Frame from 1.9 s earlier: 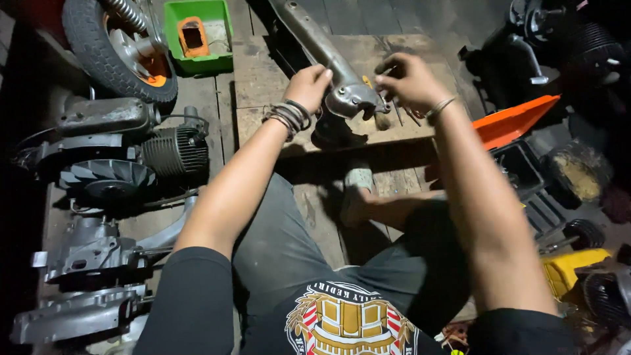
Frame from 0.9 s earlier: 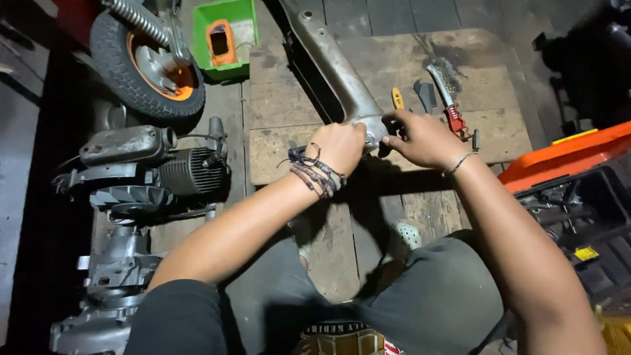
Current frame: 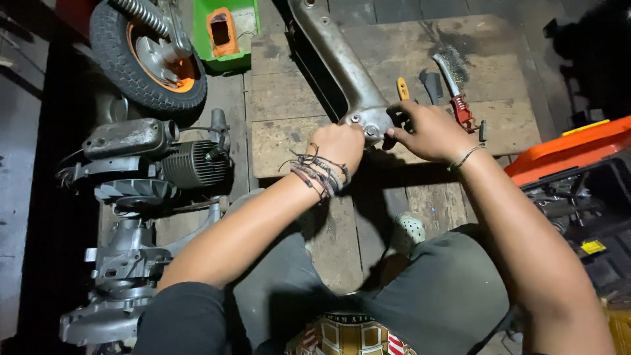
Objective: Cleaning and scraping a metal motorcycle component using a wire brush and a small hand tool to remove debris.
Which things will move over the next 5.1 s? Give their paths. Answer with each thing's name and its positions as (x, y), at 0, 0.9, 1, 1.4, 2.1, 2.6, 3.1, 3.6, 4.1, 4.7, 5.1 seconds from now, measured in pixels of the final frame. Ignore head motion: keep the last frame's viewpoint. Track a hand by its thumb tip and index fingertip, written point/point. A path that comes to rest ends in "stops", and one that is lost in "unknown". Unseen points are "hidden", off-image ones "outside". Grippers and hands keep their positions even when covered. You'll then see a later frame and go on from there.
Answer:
black-handled scraping tool: hidden hidden hidden hidden hidden hidden hidden hidden hidden (512, 200) (521, 162)
left hand: (351, 139)/(350, 144) (353, 144)/(350, 139) (356, 140)/(352, 136) (356, 140)/(351, 133) (362, 142)/(354, 137) (362, 145)/(356, 136) (362, 144)/(356, 136) (361, 142)/(355, 132) (361, 144)/(352, 137) (444, 99)/(432, 104) (443, 89)/(437, 64)
right hand: (394, 132)/(395, 111) (391, 131)/(394, 113) (389, 131)/(394, 110) (390, 129)/(391, 111) (388, 133)/(391, 113) (387, 132)/(394, 111) (389, 133)/(391, 111) (391, 132)/(391, 111) (389, 133)/(391, 112) (448, 153)/(440, 133) (458, 154)/(465, 144)

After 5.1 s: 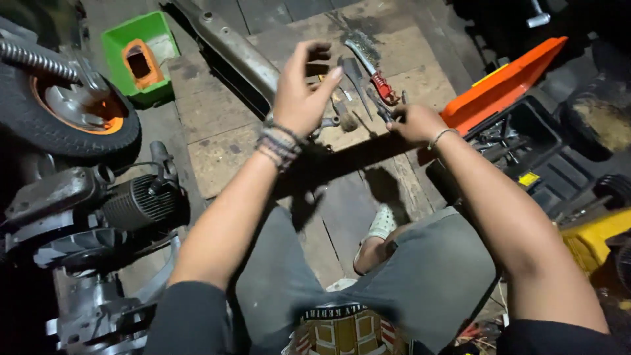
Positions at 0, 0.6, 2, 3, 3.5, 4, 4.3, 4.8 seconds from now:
black-handled scraping tool: (384, 112) (318, 91) stops
small dark wire brush: hidden hidden (327, 81) (324, 125) (320, 124) (308, 130) (311, 119) (304, 130)
left hand: (340, 67)/(329, 46) (294, 83)/(289, 72) (253, 111)/(252, 101) (268, 130)/(266, 115) (268, 130)/(267, 113) (275, 131)/(272, 113) stops
right hand: (387, 125)/(392, 115) (368, 114)/(380, 111) (331, 98)/(327, 85) (325, 139)/(323, 125) (327, 136)/(330, 121) (326, 144)/(328, 140) (330, 134)/(331, 122) (326, 145)/(327, 141)

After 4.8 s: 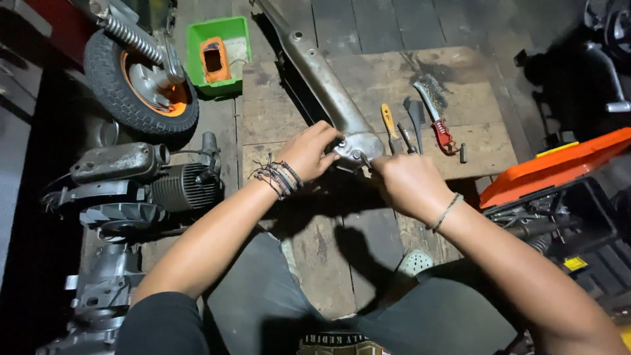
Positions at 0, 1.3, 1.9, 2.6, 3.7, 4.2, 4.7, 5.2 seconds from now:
small dark wire brush: (366, 162) (370, 159) (383, 162) (379, 148) (380, 162) (379, 165) (375, 145) (384, 158)
right hand: (384, 181)/(385, 178) (383, 170)/(381, 162) (398, 171)/(400, 163) (400, 162)/(393, 153) (391, 166)/(393, 162) (387, 178)/(383, 169) (390, 158)/(391, 148) (391, 168)/(388, 156)

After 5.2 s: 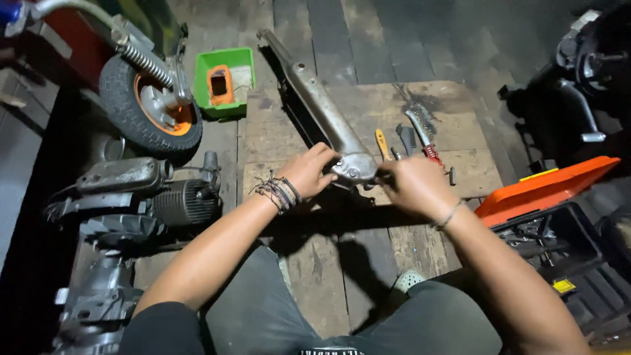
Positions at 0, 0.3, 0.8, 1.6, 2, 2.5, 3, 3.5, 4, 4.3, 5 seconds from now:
small dark wire brush: (377, 178) (375, 177) (383, 181) (376, 184) (376, 182) (370, 177) (382, 179) (374, 171) (376, 184) (372, 163) (362, 166)
right hand: (383, 188)/(380, 176) (381, 189)/(376, 177) (389, 191)/(387, 184) (387, 195)/(385, 189) (391, 188)/(387, 182) (385, 190)/(378, 178) (392, 190)/(385, 176) (384, 179)/(383, 170) (379, 195)/(375, 184) (384, 171)/(383, 164) (377, 175)/(375, 169)

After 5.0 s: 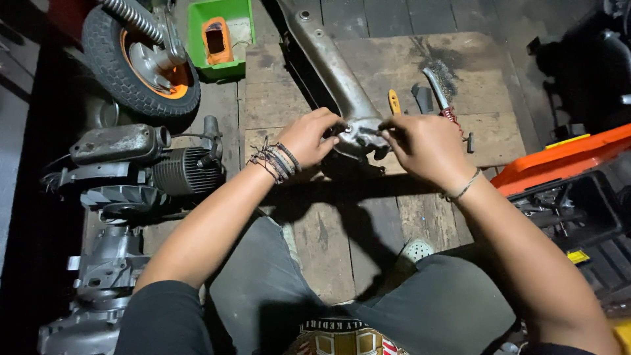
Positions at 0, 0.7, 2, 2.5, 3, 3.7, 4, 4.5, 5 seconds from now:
small dark wire brush: (374, 131) (390, 120) (369, 146) (372, 130) (360, 143) (376, 119) (378, 116) (364, 128) (366, 132)
left hand: (337, 140)/(341, 125) (336, 143)/(342, 125) (321, 123)/(328, 106) (315, 111)/(323, 95) (315, 109)/(322, 93) (318, 110)/(325, 97) (322, 110)/(330, 97) (323, 115)/(331, 101) (324, 118)/(330, 102)
right hand: (391, 141)/(389, 135) (402, 123)/(398, 123) (380, 163)/(378, 149) (386, 144)/(386, 140) (368, 153)/(366, 148) (385, 123)/(382, 120) (388, 118)/(384, 114) (375, 133)/(371, 128) (378, 136)/(378, 132)

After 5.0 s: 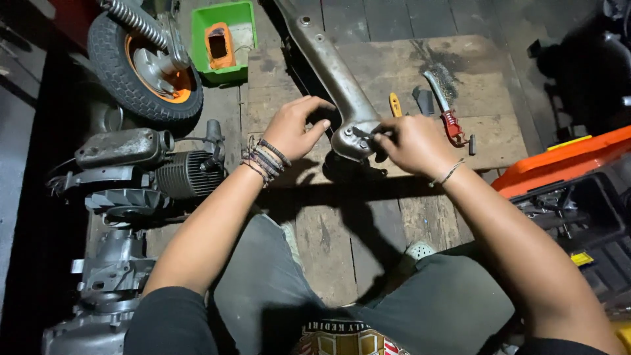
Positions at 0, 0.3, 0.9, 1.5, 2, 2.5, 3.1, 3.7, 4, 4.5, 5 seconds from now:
small dark wire brush: (368, 135) (390, 123) (409, 116) (403, 117) (384, 144) (411, 122) (404, 121) (388, 114) (379, 113) (386, 106) (380, 106)
left hand: (326, 121)/(332, 106) (325, 121)/(332, 108) (330, 131)/(335, 116) (331, 138)/(333, 124) (330, 138)/(333, 123) (330, 142)/(333, 125) (334, 147)/(335, 128) (333, 146)/(338, 128) (334, 146)/(338, 128) (331, 142)/(334, 127) (327, 139)/(327, 125)
right hand: (380, 140)/(380, 135) (401, 132)/(401, 126) (416, 120)/(420, 118) (414, 125)/(417, 124) (404, 146)/(404, 141) (421, 133)/(430, 132) (417, 132)/(418, 129) (396, 116)/(400, 114) (385, 118)/(392, 113) (393, 113)/(400, 110) (390, 119)/(397, 115)

